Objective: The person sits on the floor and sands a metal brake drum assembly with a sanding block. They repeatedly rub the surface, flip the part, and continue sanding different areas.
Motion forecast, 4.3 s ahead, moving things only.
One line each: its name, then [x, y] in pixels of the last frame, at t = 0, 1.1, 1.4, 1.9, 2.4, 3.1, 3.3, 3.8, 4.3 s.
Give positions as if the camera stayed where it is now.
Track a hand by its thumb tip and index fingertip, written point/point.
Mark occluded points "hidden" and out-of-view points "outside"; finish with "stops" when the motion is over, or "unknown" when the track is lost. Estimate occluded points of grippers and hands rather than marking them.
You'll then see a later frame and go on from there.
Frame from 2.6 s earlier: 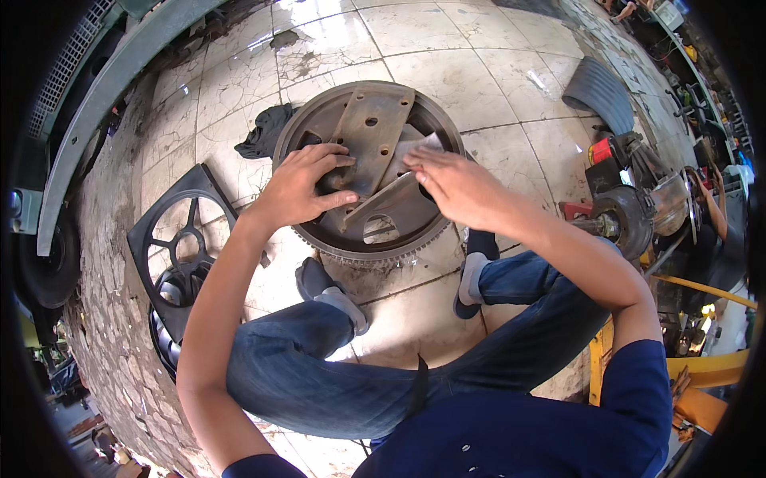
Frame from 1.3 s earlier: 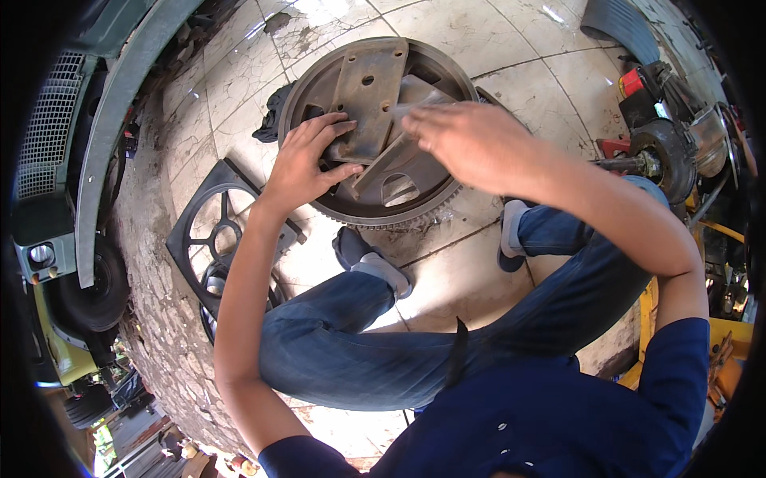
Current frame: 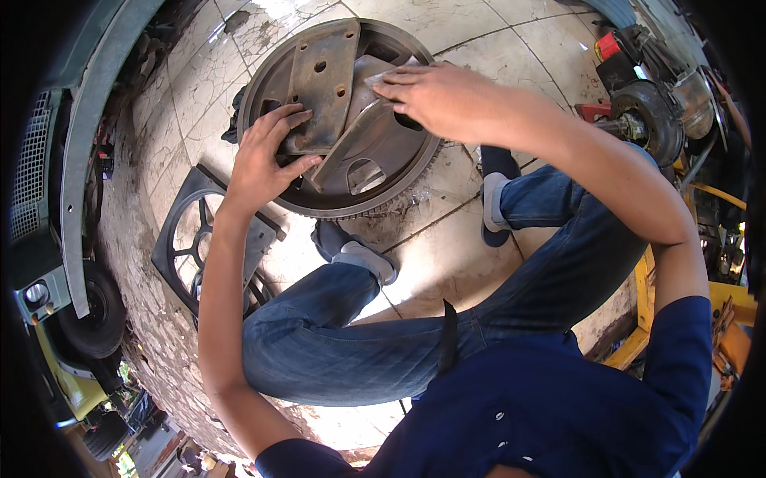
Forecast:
small grey piece of sandpaper: [393, 78] [411, 70] [409, 72] [398, 83] [393, 78] [388, 86] [383, 85] [371, 89] [378, 84]
left hand: [313, 162]/[303, 114] [318, 161]/[307, 112] [318, 161]/[308, 112] [321, 161]/[308, 111] [321, 160]/[307, 111] [321, 163]/[309, 114] [319, 162]/[307, 113] [334, 166]/[307, 114] [333, 158]/[308, 107]
right hand: [390, 107]/[373, 85] [433, 104]/[397, 70] [431, 107]/[398, 75] [417, 106]/[396, 86] [400, 106]/[380, 81] [403, 111]/[377, 86] [407, 111]/[375, 87] [409, 97]/[377, 84] [421, 96]/[396, 83]

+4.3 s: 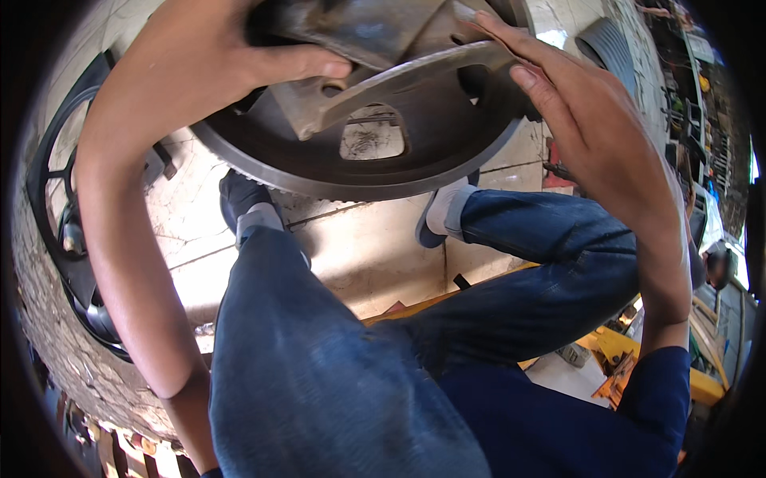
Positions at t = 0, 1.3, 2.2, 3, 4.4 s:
small grey piece of sandpaper: [468, 17] [484, 30] [458, 18] [460, 16] [433, 20]
left hand: [337, 85]/outside outside outside outside outside
right hand: [529, 76]/[489, 33] [468, 80]/[454, 25] [447, 66]/[424, 19] [461, 67]/[437, 23] [403, 112]/[430, 11]

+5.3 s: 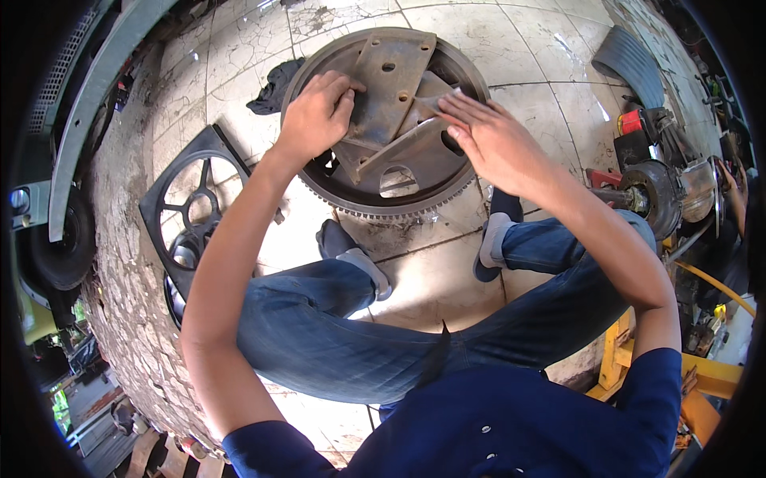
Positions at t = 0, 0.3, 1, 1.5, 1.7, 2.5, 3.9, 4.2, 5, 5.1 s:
small grey piece of sandpaper: [440, 104] [430, 110] [424, 112] [431, 117] [431, 114] [432, 106] [431, 108] [432, 112] [454, 103] [458, 105]
right hand: [446, 132]/[436, 108] [439, 138]/[430, 106] [440, 138]/[436, 105] [446, 145]/[445, 113] [443, 144]/[446, 113] [446, 139]/[439, 107] [445, 142]/[435, 109] [458, 150]/[441, 108] [473, 142]/[450, 102] [477, 142]/[453, 103]

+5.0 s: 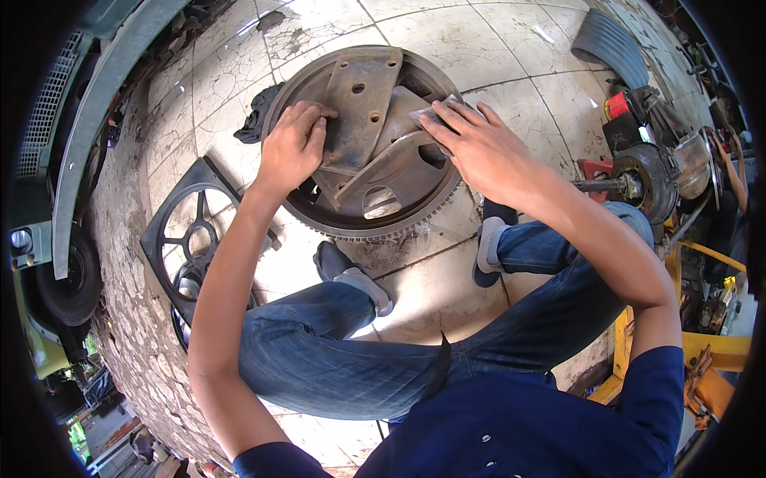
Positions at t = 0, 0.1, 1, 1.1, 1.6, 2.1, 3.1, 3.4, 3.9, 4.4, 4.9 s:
small grey piece of sandpaper: [431, 115] [435, 116] [441, 112] [448, 123] [444, 111] [439, 111] [438, 111] [423, 120] [420, 118] [418, 114] [399, 125]
right hand: [455, 152]/[426, 115] [459, 152]/[430, 115] [463, 142]/[433, 109] [467, 130]/[435, 100] [473, 139]/[437, 116] [470, 139]/[437, 114] [458, 134]/[430, 112] [430, 147]/[410, 122] [423, 150]/[403, 122] [427, 148]/[406, 119] [422, 164]/[394, 133]

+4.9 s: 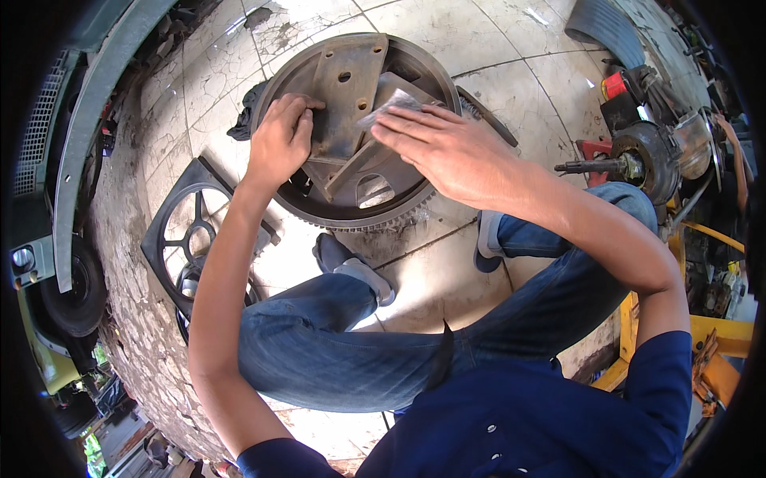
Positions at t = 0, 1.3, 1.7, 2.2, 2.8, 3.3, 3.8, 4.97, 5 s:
small grey piece of sandpaper: [388, 111] [402, 102] [382, 110] [386, 112] [394, 108] [394, 103] [394, 104] [387, 109] [388, 112]
right hand: [413, 149]/[383, 120] [409, 141]/[388, 111] [409, 143]/[385, 114] [401, 157]/[376, 129] [419, 143]/[395, 114] [418, 139]/[391, 113] [424, 136]/[396, 110] [422, 154]/[384, 122] [425, 152]/[388, 121]

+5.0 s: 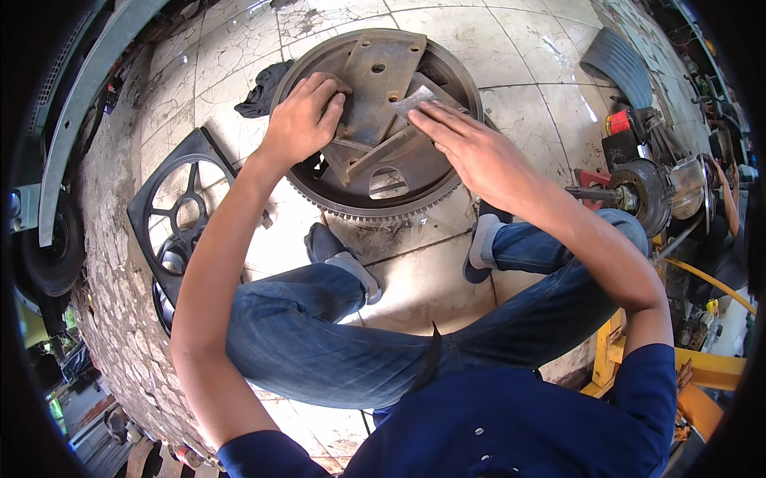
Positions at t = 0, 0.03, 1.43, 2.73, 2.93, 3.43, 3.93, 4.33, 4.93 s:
small grey piece of sandpaper: [415, 103] [415, 106] [407, 108] [397, 110] [397, 116] [409, 111] [417, 107] [411, 111] [422, 105]
right hand: [441, 151]/[411, 115] [443, 151]/[414, 114] [433, 146]/[393, 119] [441, 138]/[392, 120] [443, 141]/[394, 126] [450, 145]/[400, 122] [454, 145]/[405, 117] [449, 145]/[405, 119] [451, 142]/[410, 112]

